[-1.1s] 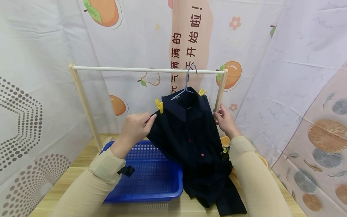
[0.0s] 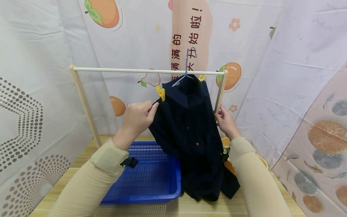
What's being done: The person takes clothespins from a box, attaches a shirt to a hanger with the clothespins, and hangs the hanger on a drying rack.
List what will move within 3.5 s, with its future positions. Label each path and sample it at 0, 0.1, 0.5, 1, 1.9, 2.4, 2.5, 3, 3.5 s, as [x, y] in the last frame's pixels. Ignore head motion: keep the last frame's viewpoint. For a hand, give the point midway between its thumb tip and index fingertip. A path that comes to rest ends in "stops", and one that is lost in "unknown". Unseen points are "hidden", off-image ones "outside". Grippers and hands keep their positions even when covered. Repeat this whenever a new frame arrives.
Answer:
black shirt pinned to a blue hanger with yellow clothespins: [191, 133] [190, 131] [191, 131] [193, 131] [197, 137] [199, 139] [200, 140] [201, 145] [200, 146]
left hand: [150, 110] [150, 108] [152, 106] [157, 106] [169, 114] [176, 119] [177, 120] [180, 126] [176, 126]

